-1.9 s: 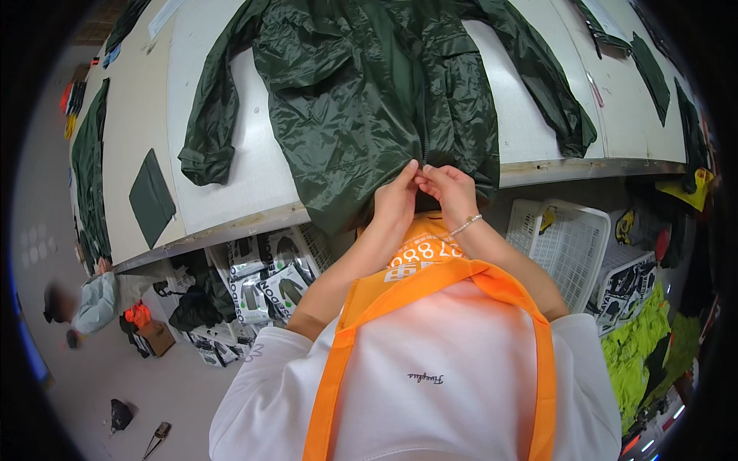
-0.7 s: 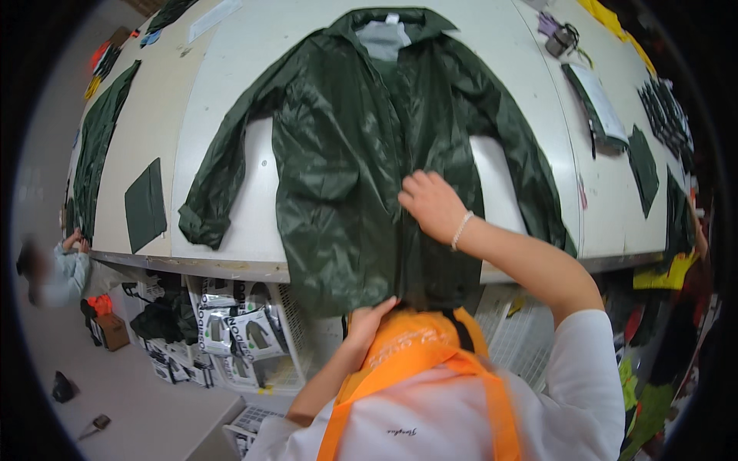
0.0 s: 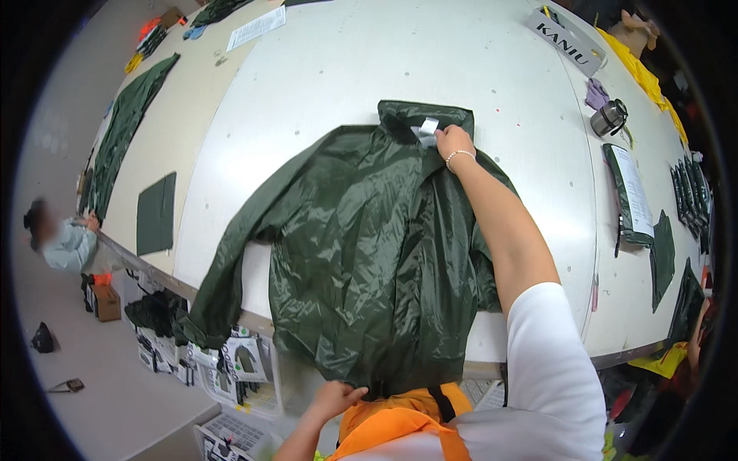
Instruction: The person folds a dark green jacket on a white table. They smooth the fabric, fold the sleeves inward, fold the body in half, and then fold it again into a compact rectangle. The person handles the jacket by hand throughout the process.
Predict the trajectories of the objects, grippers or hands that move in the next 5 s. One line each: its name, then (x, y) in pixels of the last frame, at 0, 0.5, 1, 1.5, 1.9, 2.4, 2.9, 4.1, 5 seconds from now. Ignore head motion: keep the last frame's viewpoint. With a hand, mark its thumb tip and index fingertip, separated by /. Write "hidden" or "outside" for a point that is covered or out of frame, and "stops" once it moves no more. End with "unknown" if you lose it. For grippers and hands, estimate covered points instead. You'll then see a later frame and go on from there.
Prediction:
dark green jacket: (381, 248) (393, 249) (399, 250) (400, 252) (407, 232) (406, 236) (402, 240) stops
left hand: (366, 391)/(354, 400) (409, 171)/(394, 167) (400, 154)/(399, 164) (403, 158)/(402, 165) (417, 121)/(411, 127) (415, 125)/(422, 126) (412, 126)/(414, 125) (419, 146)/(409, 155) (406, 226)/(401, 231)
right hand: (433, 133)/(442, 138) (434, 160)/(426, 157) (433, 169)/(425, 162) (435, 177)/(427, 168) (471, 120)/(461, 109) (431, 160)/(435, 152) (426, 168)/(434, 172) (419, 159)/(423, 154) (405, 238)/(405, 234)

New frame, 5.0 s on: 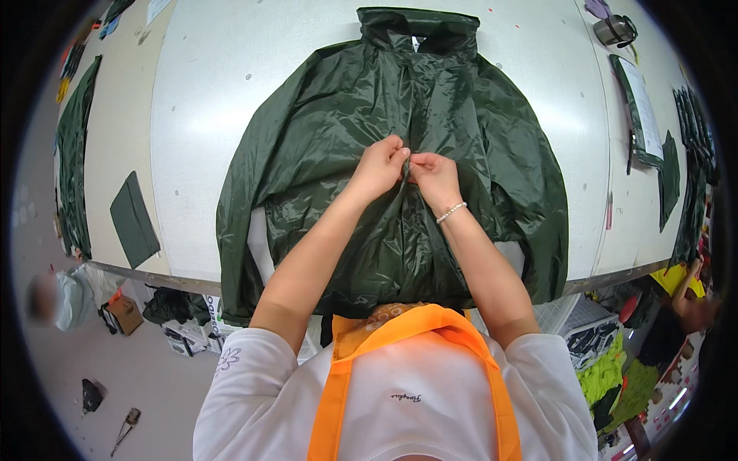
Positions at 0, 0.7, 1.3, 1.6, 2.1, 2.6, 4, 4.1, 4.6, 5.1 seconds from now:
dark green jacket: (398, 161) (394, 167) (405, 169) (399, 157) (402, 160) (400, 164) (405, 162) (405, 160) (401, 114) (406, 97)
left hand: (406, 151)/(400, 158) (258, 187)/(240, 198) (194, 124)/(194, 128) (242, 165)/(220, 170) (262, 257)/(266, 266) (259, 282)/(257, 280) (286, 291)/(257, 275) (305, 274)/(278, 251) (343, 151)/(335, 124) (411, 90)/(405, 100)
right hand: (407, 164)/(405, 159) (530, 201)/(515, 215) (626, 131)/(624, 140) (562, 167)/(572, 170) (535, 248)/(532, 258) (541, 283)/(535, 296) (538, 273)/(560, 258) (511, 258)/(532, 237) (437, 137)/(454, 112) (421, 98)/(423, 96)

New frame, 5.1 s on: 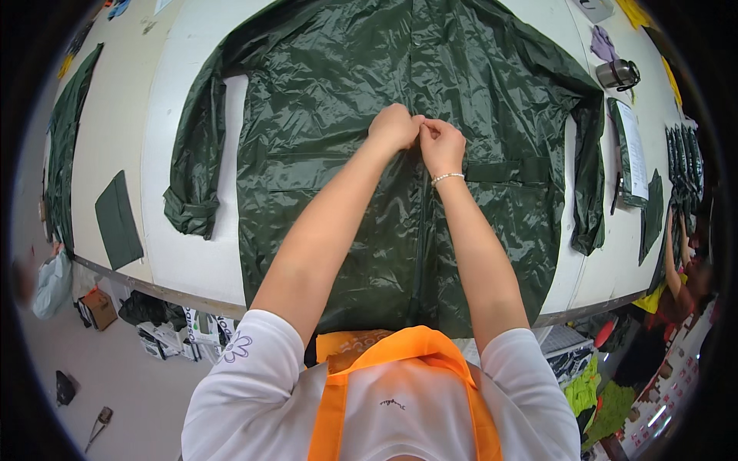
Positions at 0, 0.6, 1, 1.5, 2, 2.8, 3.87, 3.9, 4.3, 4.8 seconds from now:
dark green jacket: (406, 121) (406, 138) (407, 141) (408, 145) (410, 131) (405, 146) (434, 156) (433, 156) (407, 155) (407, 155)
left hand: (415, 117)/(407, 125) (417, 119)/(413, 132) (418, 115)/(415, 129) (413, 209)/(397, 217) (409, 214)/(406, 214) (403, 300)/(393, 311) (389, 294)/(385, 268) (388, 294)/(384, 268) (389, 301)/(385, 274) (407, 312)/(399, 284)
right hand: (423, 125)/(425, 123) (422, 128)/(423, 125) (419, 130)/(420, 124) (422, 230)/(424, 225) (411, 218)/(418, 215) (411, 310)/(414, 304) (594, 224)/(609, 220) (592, 226)/(606, 221) (588, 209)/(586, 208) (593, 193)/(595, 188)

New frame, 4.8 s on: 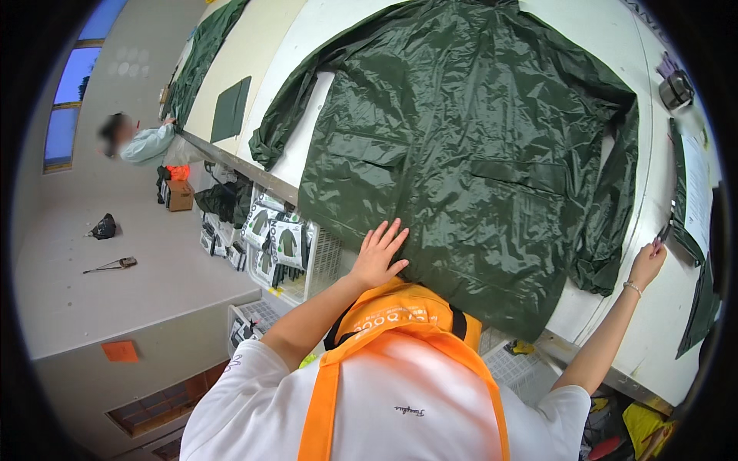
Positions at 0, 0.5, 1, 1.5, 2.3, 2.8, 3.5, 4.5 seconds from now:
dark green jacket: (455, 138) (455, 138) (460, 121) (461, 132) (444, 125) (438, 124) (420, 122) (397, 156)
small pink thread snips: (661, 239) (418, 162) (444, 124) (446, 128) (441, 128) (431, 155) (434, 145) (322, 159)
left hand: (399, 259)/(401, 227) (330, 169)/(320, 141) (352, 126)/(348, 123) (371, 141)/(373, 130) (410, 141)/(410, 138) (408, 148)/(409, 147) (356, 169)/(351, 170) (311, 192)/(319, 189)
right hand: (646, 237)/(650, 233) (419, 160)/(417, 151) (432, 135)/(439, 140) (432, 136)/(439, 143) (429, 134)/(437, 140) (423, 154)/(436, 153) (417, 143)/(435, 137) (309, 172)/(308, 166)

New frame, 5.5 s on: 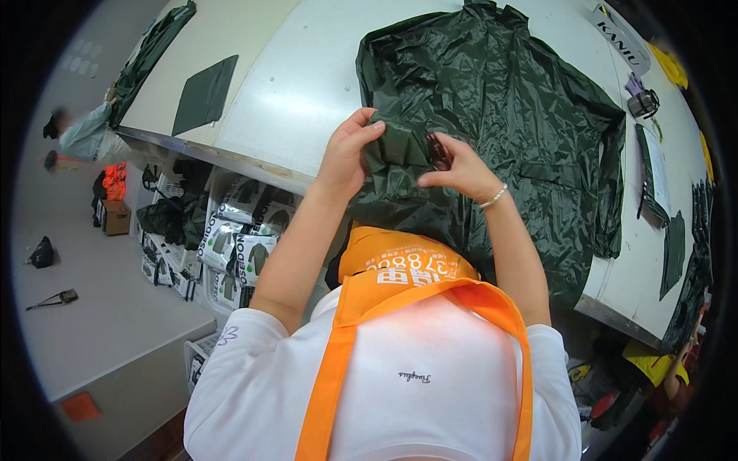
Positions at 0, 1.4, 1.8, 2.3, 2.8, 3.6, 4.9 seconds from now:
small pink thread snips: (438, 150) (493, 174) (492, 156) (495, 151) (449, 180) (419, 184) (505, 231)
left hand: (382, 124)/(384, 117) (364, 134)/(360, 130) (395, 141)/(389, 131) (379, 115)/(382, 107) (384, 154)/(395, 147) (374, 182)/(366, 178) (251, 164)/(255, 148)
right hand: (424, 174)/(422, 143) (474, 164)/(484, 164) (462, 162)/(463, 149) (459, 158)/(453, 142) (425, 181)/(432, 148) (417, 191)/(428, 170) (505, 232)/(512, 214)

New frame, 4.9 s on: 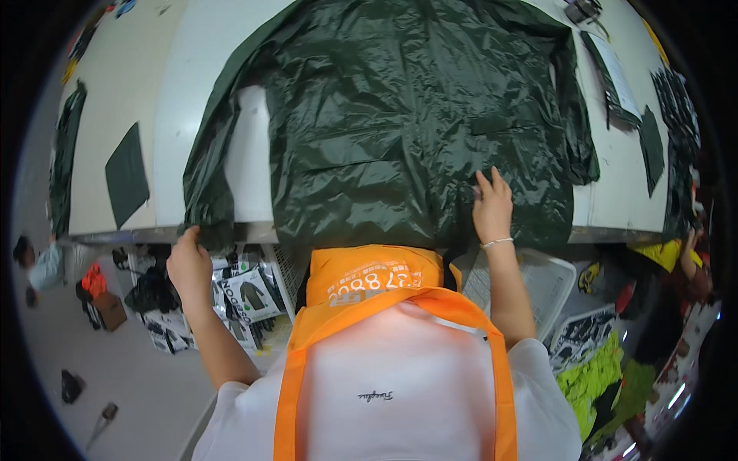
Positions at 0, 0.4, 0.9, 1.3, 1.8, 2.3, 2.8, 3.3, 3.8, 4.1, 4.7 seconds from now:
dark green jacket: (413, 104) (416, 101) (416, 110) (435, 119) (453, 110) (461, 102) (462, 104) (464, 111) (466, 112) (467, 112) (472, 111)
small pink thread snips: (476, 194) (464, 173) (517, 134) (521, 163) (565, 144) (599, 176) (526, 135) (545, 139) (544, 155) stops
left hand: (202, 246)/(197, 228) (437, 205)/(436, 165) (420, 195)/(417, 157) (470, 164)/(462, 131) (496, 171)/(491, 142) (490, 96)/(480, 95) (505, 125)/(508, 116) (527, 153)/(529, 142) (520, 142)/(522, 132) (522, 144)/(525, 140) (523, 144)/(523, 140)
right hand: (476, 195)/(478, 174) (473, 175)/(475, 163) (525, 133)/(522, 132) (525, 161)/(520, 147) (559, 141)/(554, 134) (585, 169)/(595, 161) (524, 139)/(526, 141) (537, 137)/(535, 139) (544, 160)/(546, 154) stops

